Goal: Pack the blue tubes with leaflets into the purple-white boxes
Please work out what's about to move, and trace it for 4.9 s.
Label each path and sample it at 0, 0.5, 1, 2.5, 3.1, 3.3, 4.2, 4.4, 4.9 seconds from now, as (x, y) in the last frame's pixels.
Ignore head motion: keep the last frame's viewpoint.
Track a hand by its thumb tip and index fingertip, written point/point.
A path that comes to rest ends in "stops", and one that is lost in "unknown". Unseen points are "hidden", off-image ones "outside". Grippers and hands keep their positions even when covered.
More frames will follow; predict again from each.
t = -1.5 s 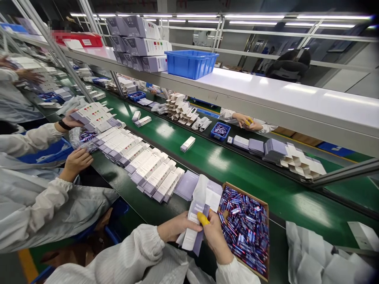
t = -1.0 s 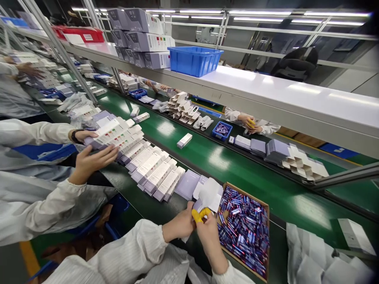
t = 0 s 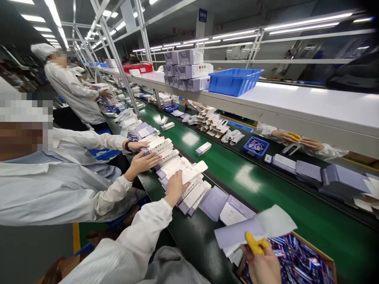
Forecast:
white wrapped item with folded leaflet: (255, 229) (259, 213) (256, 219) (251, 241) (237, 238) (234, 240) hidden hidden hidden
purple-white box: (191, 174) (208, 217) (219, 233) (230, 256) (230, 253) (229, 253) (224, 251) (224, 251) (231, 255)
left hand: (189, 183)/(184, 177) (212, 231)/(208, 209) (220, 247)/(217, 229) (228, 270)/(226, 248) (235, 276)/(231, 239) (236, 274)/(234, 241) (227, 257)/(224, 232) (223, 257)/(224, 236) (230, 272)/(228, 232)
right hand: (244, 241)/(254, 234) (252, 217)/(259, 216) (238, 229)/(243, 230) (246, 251)/(249, 236) (237, 244)/(231, 240) (233, 244)/(228, 237) (233, 244)/(229, 242) (236, 240)/(227, 232) (231, 248)/(228, 238)

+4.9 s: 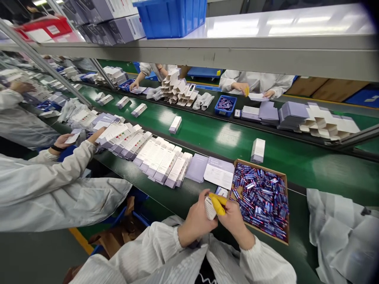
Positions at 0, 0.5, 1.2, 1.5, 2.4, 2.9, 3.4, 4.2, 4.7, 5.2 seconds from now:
purple-white box: (209, 211) (208, 205) (214, 189) (209, 181) (201, 135) stops
purple-white leaflets: hidden hidden hidden (219, 170) (217, 169) (218, 172) (218, 172) (201, 188) (195, 187) (194, 199)
left hand: (214, 219)/(209, 190) (214, 215)/(210, 188) (220, 212)/(214, 187) (214, 188)/(201, 173) (199, 172)/(192, 166) (200, 171)/(194, 164) (200, 168)/(197, 162) (196, 181)/(200, 181) (188, 181)/(191, 180) (193, 187)/(194, 191)
right hand: (212, 202)/(209, 195) (210, 202)/(210, 194) (213, 202)/(211, 189) (208, 203)/(211, 183) (218, 185)/(218, 186) (224, 183)/(219, 182) (221, 182)/(219, 181) (203, 203)/(196, 201) (217, 203)/(215, 202) (222, 203)/(217, 197)

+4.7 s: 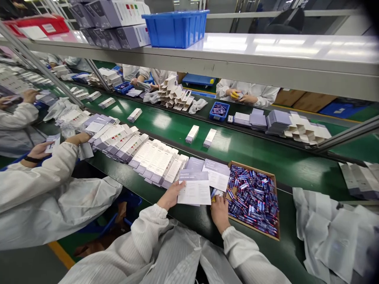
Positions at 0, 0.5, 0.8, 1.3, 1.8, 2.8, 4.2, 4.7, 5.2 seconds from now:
purple-white leaflets: (194, 188) (193, 200) (207, 200) (198, 196) (205, 198) (220, 198) (217, 204) (215, 214) (224, 224)
small blue-white card: (217, 194) (216, 198) (201, 194) (190, 190) (198, 190) (210, 186) (208, 189) hidden hidden
blue tubes: hidden hidden hidden hidden (235, 194) (213, 188) (210, 191) hidden hidden
item in white sleeve: hidden hidden hidden hidden hidden (323, 206) hidden (221, 205) (224, 196)
left hand: (187, 181)/(189, 181) (192, 188)/(193, 192) (202, 188)/(205, 191) (194, 188)/(196, 188) (202, 190)/(203, 189) (216, 191)/(215, 192) (215, 195)/(215, 198) (219, 197)/(222, 203) (230, 224)/(229, 208)
right hand: (214, 204)/(211, 203) (219, 203)/(214, 198) (203, 202)/(198, 198) (234, 194)/(233, 190) (231, 188)/(234, 185) (304, 208)/(310, 209) unknown

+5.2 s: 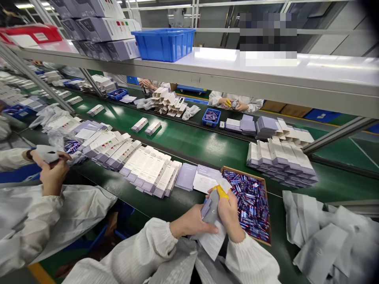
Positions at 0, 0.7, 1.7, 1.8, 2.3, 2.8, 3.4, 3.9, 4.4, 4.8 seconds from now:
purple-white leaflets: (213, 233) (198, 211) (212, 198) (204, 202) (214, 181) (207, 180) hidden hidden hidden hidden
item in white sleeve: (214, 204) (196, 182) (230, 184) (222, 184) (229, 171) (229, 168) (212, 189) (197, 199) hidden hidden
purple-white box: hidden (163, 176) (157, 173) (155, 174) (180, 187) (185, 192) (194, 202) (189, 218) (189, 222) (188, 224)
left hand: (219, 232)/(219, 215) (206, 201)/(206, 196) (165, 175)/(156, 171) (161, 171)/(152, 169) (177, 193)/(177, 180) (186, 201)/(185, 186) (195, 209)/(193, 197) (204, 218)/(199, 195) (203, 218)/(196, 200) (199, 218)/(193, 206)
right hand: (216, 190)/(210, 191) (200, 198)/(201, 191) (218, 197)/(225, 193) (211, 200)/(217, 195) (225, 177)/(227, 174) (207, 184)/(213, 188) (209, 192)/(211, 188) (197, 208)/(193, 204) (202, 206)/(199, 209) (202, 203)/(198, 197)

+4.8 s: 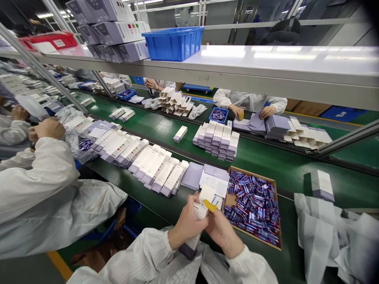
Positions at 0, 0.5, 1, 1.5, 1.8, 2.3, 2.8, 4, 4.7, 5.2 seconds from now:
purple-white box: (196, 221) (199, 220) (208, 210) (206, 188) (221, 161) (197, 141) stops
purple-white leaflets: hidden hidden (213, 178) (213, 178) (213, 178) (213, 178) (214, 177) (199, 193) (183, 183) (190, 194)
left hand: (206, 217)/(200, 205) (213, 225)/(206, 202) (213, 222)/(212, 200) (214, 205)/(203, 186) (197, 178)/(198, 177) (196, 176)/(189, 173) (197, 176)/(189, 170) (194, 189)/(196, 186) (180, 181)/(183, 179) (183, 187)/(186, 185)
right hand: (209, 202)/(205, 196) (204, 212)/(201, 203) (210, 208)/(209, 199) (207, 209)/(207, 191) (223, 178)/(226, 173) (231, 165)/(231, 164) (215, 191)/(211, 192) (198, 209)/(193, 207) (214, 212)/(214, 209) (215, 212)/(211, 215)

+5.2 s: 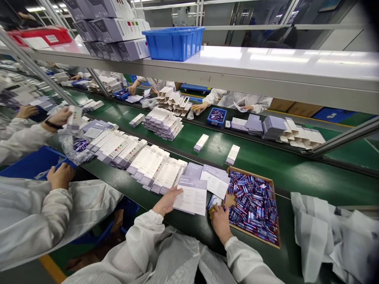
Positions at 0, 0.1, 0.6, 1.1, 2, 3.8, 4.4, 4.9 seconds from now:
purple-white leaflets: (191, 195) (191, 194) (205, 206) (213, 208) (213, 208) (225, 228) (220, 233) (221, 236)
small blue-white card: (214, 203) (214, 202) (204, 196) (202, 198) (204, 196) (210, 204) hidden hidden
blue tubes: hidden hidden hidden hidden (206, 197) (213, 207) (208, 213) hidden
item in white sleeve: hidden hidden hidden hidden hidden (227, 218) (217, 211) (217, 209)
left hand: (183, 188)/(186, 186) (184, 189)/(187, 186) (203, 196)/(204, 195) (203, 195)/(205, 194) (208, 196)/(209, 195) (215, 207)/(217, 210) (207, 200)/(218, 212) (219, 221)/(223, 222)
right hand: (214, 212)/(211, 215) (216, 212)/(212, 213) (205, 205)/(200, 204) (227, 202)/(223, 198) (211, 208)/(205, 210) (237, 200)/(236, 199) (226, 194)/(222, 192) (224, 193)/(221, 192)

